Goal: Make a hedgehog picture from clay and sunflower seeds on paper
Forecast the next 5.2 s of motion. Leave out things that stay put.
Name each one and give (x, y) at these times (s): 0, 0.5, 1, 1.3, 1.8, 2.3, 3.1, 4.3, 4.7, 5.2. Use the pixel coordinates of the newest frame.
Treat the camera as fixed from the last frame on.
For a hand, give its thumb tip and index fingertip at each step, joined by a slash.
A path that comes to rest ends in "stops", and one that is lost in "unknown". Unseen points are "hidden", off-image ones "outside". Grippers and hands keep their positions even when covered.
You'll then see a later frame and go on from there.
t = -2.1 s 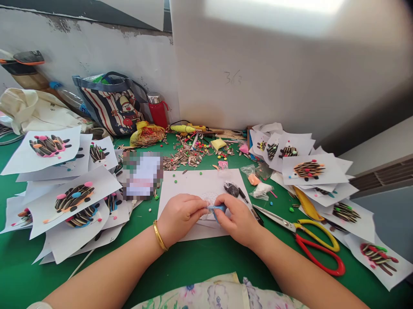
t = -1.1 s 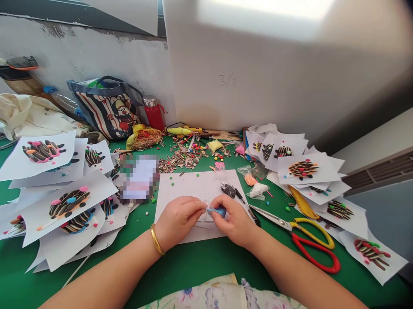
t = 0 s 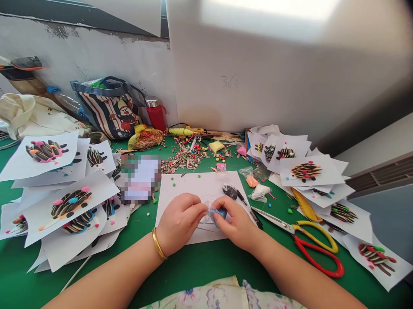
blue clay in clear plastic bag: (217, 213) (217, 211) (218, 211) (220, 211) (224, 210) (230, 199) (233, 189) (239, 187) stops
left hand: (204, 211)/(208, 210) (203, 211)/(208, 210) (205, 211)/(205, 211) (203, 210)/(207, 208) (205, 211)/(205, 210) (197, 198)/(200, 198) (196, 198)/(194, 204) (193, 206)/(197, 207) stops
right hand: (216, 215)/(214, 212) (217, 213)/(215, 209) (216, 213)/(215, 210) (216, 212)/(215, 209) (216, 212)/(215, 210) (224, 199)/(223, 196) (235, 196)/(226, 186) (231, 208)/(217, 197) stops

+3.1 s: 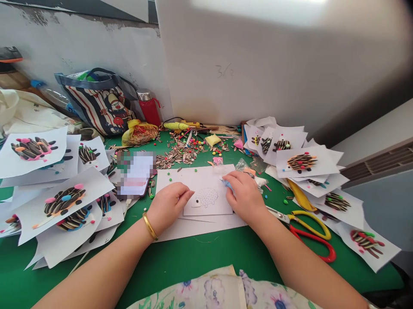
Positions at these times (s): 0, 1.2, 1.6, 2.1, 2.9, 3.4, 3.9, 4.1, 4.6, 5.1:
black clay in clear plastic bag: (226, 184) (226, 184) (226, 184) (226, 184) (226, 184) (226, 184) (234, 176) (238, 174) (245, 167) (241, 168)
left hand: (192, 192)/(189, 198) (189, 200)/(193, 201) (189, 201)/(192, 205) (189, 200)/(192, 204) (185, 204)/(192, 207) (182, 197)/(192, 195) (183, 200)/(196, 189) stops
right hand: (231, 189)/(222, 180) (227, 201)/(213, 190) (227, 201)/(212, 191) (227, 201)/(213, 191) (227, 201)/(212, 192) (226, 198)/(213, 191) (238, 176)/(236, 176) (240, 170)/(239, 169) (250, 169)/(251, 166) (239, 174)/(239, 168)

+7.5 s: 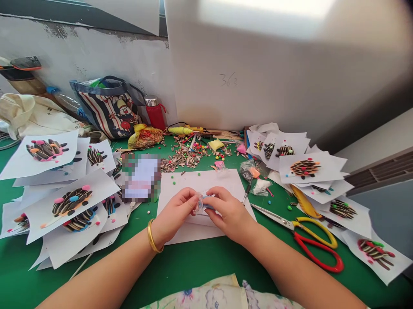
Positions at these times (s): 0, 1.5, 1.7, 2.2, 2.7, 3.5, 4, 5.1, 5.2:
left hand: (200, 196)/(198, 203) (200, 197)/(199, 195) (205, 207)/(200, 198) (205, 206)/(199, 200) (204, 213)/(200, 201) (206, 216)/(201, 211) (201, 205)/(195, 205) (198, 197)/(193, 201) (200, 198)/(195, 201)
right hand: (210, 209)/(202, 204) (214, 198)/(210, 189) (213, 200)/(210, 192) (211, 202)/(209, 195) (212, 201)/(209, 194) (208, 213)/(206, 206) (215, 197)/(211, 195) (208, 209)/(203, 200) (209, 208)/(203, 197)

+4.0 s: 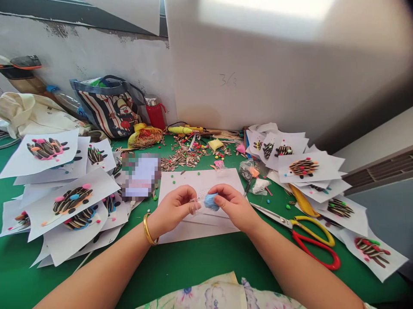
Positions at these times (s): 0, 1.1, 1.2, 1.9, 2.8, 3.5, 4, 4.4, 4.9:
blue clay in clear plastic bag: (209, 202) (204, 201) (205, 200) (223, 186) (205, 202) (206, 200) (206, 198) (205, 201) (208, 194)
left hand: (200, 203)/(195, 203) (198, 195)/(192, 199) (200, 196)/(195, 199) (193, 189)/(193, 185) (198, 198)/(198, 197) (200, 202)/(199, 201) (195, 198)/(196, 198) (194, 197)/(196, 198) (199, 199)/(197, 194)
right hand: (214, 196)/(210, 194) (208, 208)/(203, 198) (208, 207)/(202, 195) (221, 190)/(221, 197) (208, 209)/(209, 212) (210, 206)/(210, 207) (207, 207)/(203, 201) (212, 198)/(210, 198) (211, 201)/(208, 190)

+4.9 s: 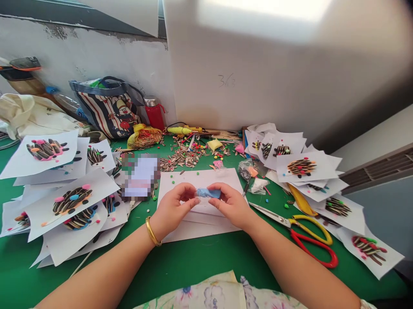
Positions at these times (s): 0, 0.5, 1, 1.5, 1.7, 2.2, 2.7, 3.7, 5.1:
blue clay in clear plastic bag: (206, 194) (205, 196) (206, 196) (206, 196) (208, 194) (212, 197) (210, 197) (210, 198) (217, 193)
left hand: (198, 198)/(196, 194) (199, 202)/(202, 197) (200, 201)/(201, 194) (199, 203)/(200, 196) (196, 199)/(199, 193) (195, 199)/(206, 199) (198, 200)/(200, 192) (200, 202)/(200, 199) (196, 192)/(195, 188)
right hand: (210, 201)/(207, 190) (209, 198)/(207, 194) (207, 202)/(206, 197) (211, 196)/(209, 190) (214, 192)/(213, 187) (217, 185)/(216, 189) (214, 190)/(215, 191) (215, 190)/(213, 191) (216, 193)/(219, 188)

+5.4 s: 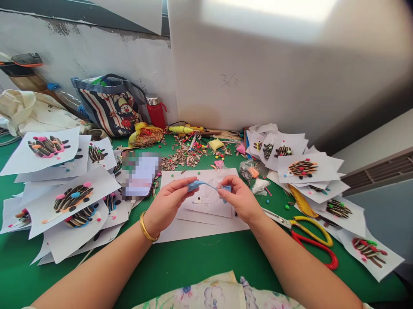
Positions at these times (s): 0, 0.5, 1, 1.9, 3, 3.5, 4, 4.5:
blue clay in clear plastic bag: (223, 191) (217, 197) (215, 197) (242, 177) (236, 180) stops
small lump of blue clay: (194, 185) (183, 186) (181, 189) (187, 188) hidden hidden hidden (170, 188)
left hand: (191, 187)/(195, 179) (191, 185)/(191, 181) (194, 189)/(189, 188) (192, 186)/(192, 176) (208, 200)/(220, 192) (199, 199)/(213, 191) (210, 198)/(218, 191) (173, 175)/(177, 175)
right hand: (218, 190)/(222, 185) (212, 200)/(215, 191) (210, 199)/(214, 191) (240, 175)/(241, 174) (178, 257)/(174, 206) (175, 266)/(169, 212) (181, 256)/(176, 207) (209, 198)/(209, 183)

